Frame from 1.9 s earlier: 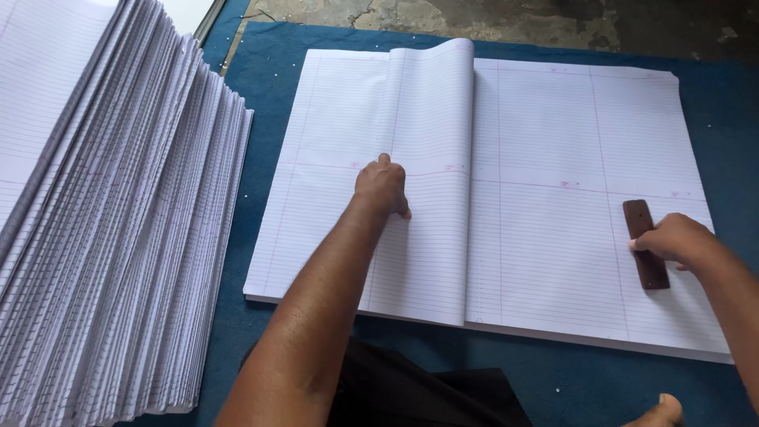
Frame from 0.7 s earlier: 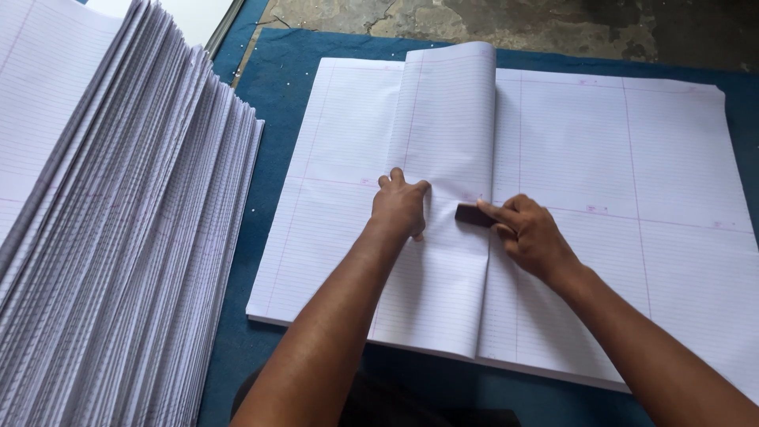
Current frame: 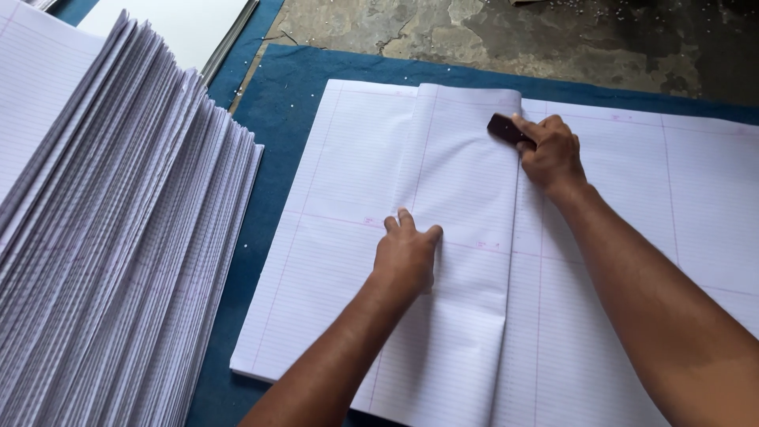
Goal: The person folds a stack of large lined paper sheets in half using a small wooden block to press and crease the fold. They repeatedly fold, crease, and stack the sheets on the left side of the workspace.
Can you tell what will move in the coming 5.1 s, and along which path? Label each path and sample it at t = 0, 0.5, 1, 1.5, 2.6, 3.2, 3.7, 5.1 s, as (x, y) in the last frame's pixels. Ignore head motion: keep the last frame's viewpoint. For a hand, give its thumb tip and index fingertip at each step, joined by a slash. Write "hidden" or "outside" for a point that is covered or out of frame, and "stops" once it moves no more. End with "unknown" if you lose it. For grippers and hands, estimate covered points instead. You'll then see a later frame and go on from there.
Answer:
dark wooden block: (512, 133) (525, 96) (509, 164) (497, 283) (538, 397) outside outside hidden
bundle of lined paper sheets: (453, 246) (456, 236) (452, 248) (452, 259) (446, 259) (450, 259) (457, 268) (343, 295)
left hand: (411, 266)/(434, 233) (408, 254)/(434, 224) (411, 259)/(435, 225) (412, 260)/(413, 243) (406, 274)/(404, 251) (407, 273)/(406, 249) (448, 293)/(439, 266) (333, 211)/(340, 121)
right hand: (520, 149)/(513, 118) (525, 109)/(537, 81) (515, 178)/(510, 148) (506, 286)/(486, 258) (546, 400)/(517, 364) outside outside (407, 241)/(390, 235)

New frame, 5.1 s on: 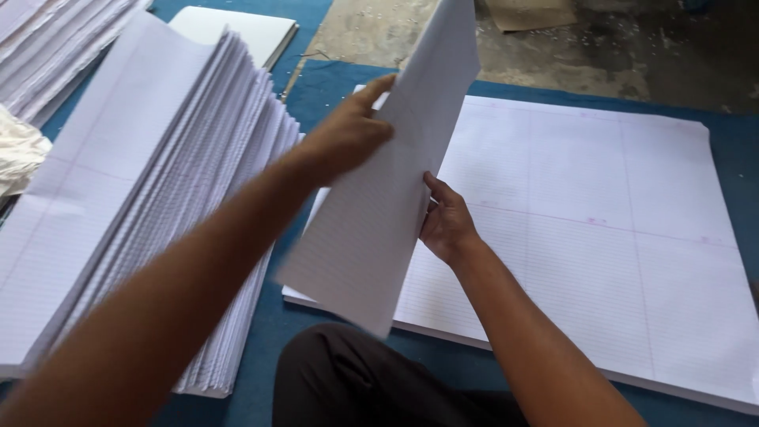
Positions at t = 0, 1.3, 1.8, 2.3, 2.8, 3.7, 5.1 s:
bundle of lined paper sheets: (394, 178) (102, 176) (94, 177) (99, 178) (105, 161) stops
left hand: (386, 134)/(390, 82) (100, 176)/(59, 167) (81, 164)/(43, 153) (86, 172)/(78, 165) (118, 143)/(86, 105) (443, 256)/(445, 239) (558, 294)/(566, 281)
right hand: (428, 171)/(412, 183) (139, 155)/(173, 128) (131, 157)/(167, 138) (154, 163)/(200, 123) (203, 149)/(252, 119) (564, 264)/(568, 245) (746, 323)/outside

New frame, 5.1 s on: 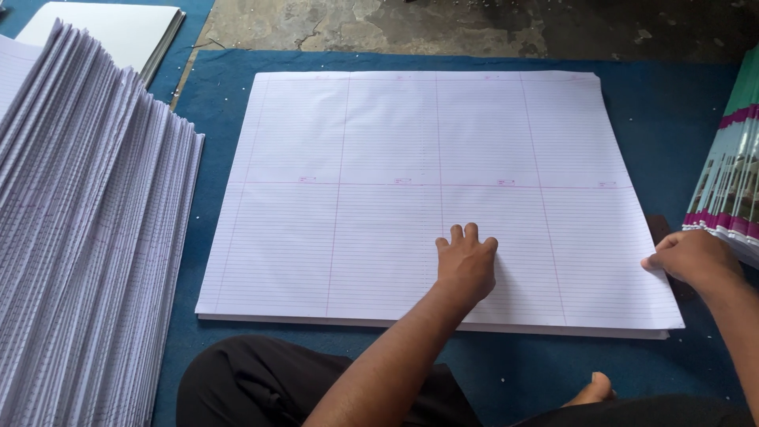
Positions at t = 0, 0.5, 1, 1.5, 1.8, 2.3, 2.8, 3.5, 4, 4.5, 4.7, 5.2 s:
bundle of lined paper sheets: (436, 190) (438, 188) (430, 186) (434, 183) (431, 179) stops
left hand: (480, 268)/(487, 254) (532, 280)/(531, 260) (595, 243)/(581, 243) (561, 185)/(564, 200) (546, 165)/(558, 182) (535, 142)/(538, 156) (580, 156)/(541, 157) (571, 158)/(545, 155) (576, 165)/(574, 160) (581, 163)/(569, 165) (577, 164)/(571, 165) (577, 164)/(577, 176)
right hand: (648, 267)/(661, 265) (663, 279)/(667, 294) (641, 298)/(662, 326) (622, 324)/(648, 331) (622, 325)/(643, 328) (615, 319)/(638, 324) (612, 324)/(636, 328) (612, 322)/(638, 327) (612, 318)/(634, 322) stops

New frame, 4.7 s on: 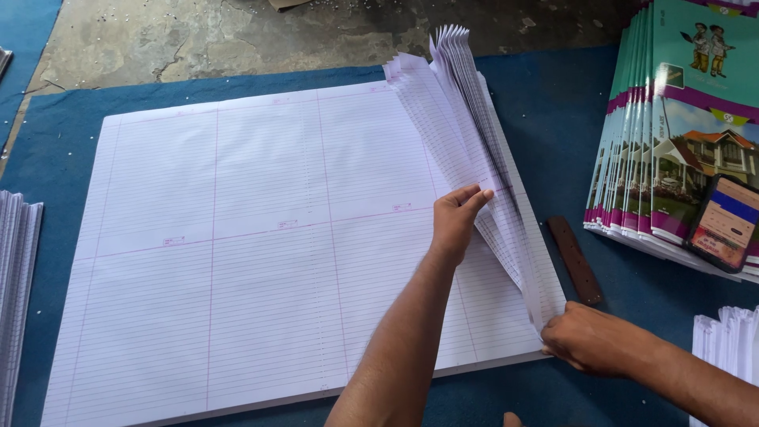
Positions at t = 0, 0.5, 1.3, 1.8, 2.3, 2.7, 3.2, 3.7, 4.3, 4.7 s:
bundle of lined paper sheets: (331, 224) (328, 224) (331, 225) (331, 223) (330, 223) (331, 228) (340, 233) (331, 233) (245, 244) (221, 249)
left hand: (490, 191)/(486, 188) (489, 191)/(492, 200) (478, 192)/(479, 208) (487, 189)/(453, 165) (489, 191)/(485, 185) (505, 200)/(495, 221) (388, 222)/(385, 229) (267, 247)/(262, 248) (136, 268)/(133, 267) (105, 273)/(101, 274)
right hand: (544, 356)/(567, 358) (543, 357)/(561, 356) (520, 258)/(537, 263) (539, 190)/(527, 203) (546, 227)/(550, 236) (502, 218)/(516, 226) (430, 236)/(440, 229) (373, 267)/(390, 211) (317, 267)/(334, 210) (302, 266)/(317, 212)

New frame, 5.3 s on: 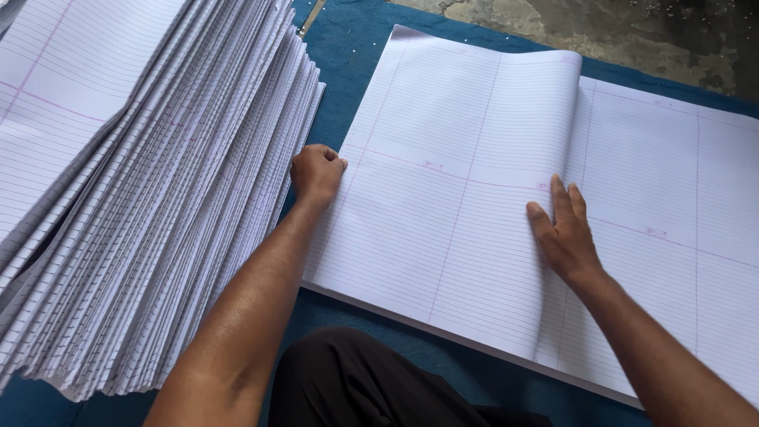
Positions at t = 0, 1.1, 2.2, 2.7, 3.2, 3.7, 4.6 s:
dark wooden block: hidden hidden hidden outside (711, 246) (539, 250) (573, 122)
left hand: (344, 162)/(338, 162) (420, 199)/(430, 190) (481, 249)/(486, 196) (475, 249)/(483, 196) (476, 245)/(483, 196) (475, 242)/(481, 193) (478, 241)/(488, 191)
right hand: (530, 206)/(560, 180) (514, 214)/(550, 186) outside outside (720, 257)/(713, 245) (550, 255)/(523, 233) (577, 142)/(568, 117)

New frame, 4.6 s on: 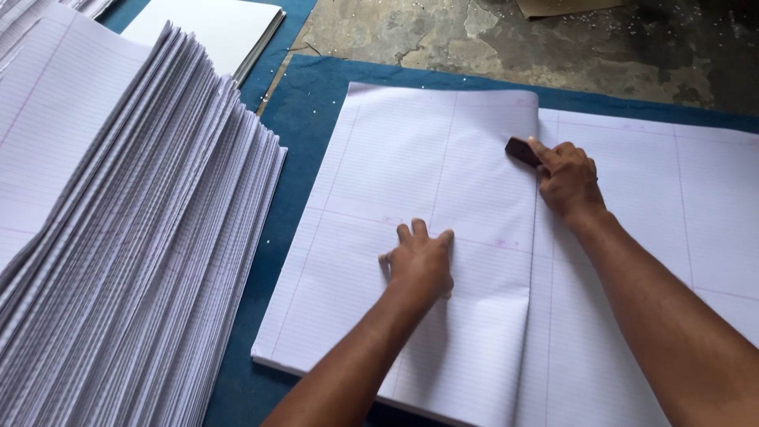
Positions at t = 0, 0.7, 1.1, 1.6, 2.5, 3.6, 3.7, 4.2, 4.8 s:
dark wooden block: (528, 154) (543, 118) (526, 177) (507, 308) (579, 348) (702, 362) stops
bundle of lined paper sheets: (421, 231) (422, 231) (415, 234) (415, 240) (413, 241) (415, 241) (415, 241) (451, 244) (456, 249)
left hand: (445, 293)/(451, 236) (434, 279)/(449, 232) (445, 296)/(451, 236) (450, 300)/(433, 249) (447, 293)/(420, 269) (333, 257)/(301, 245) (333, 256)/(300, 244) (354, 254)/(321, 249) (355, 250)/(354, 245)
right hand: (542, 169)/(528, 143) (547, 133)/(551, 104) (536, 188)/(522, 161) (520, 316)/(496, 286) (583, 356)/(571, 319) (512, 266)/(547, 254) (515, 265)/(541, 261) (563, 266)/(556, 271) (546, 257)/(549, 246)

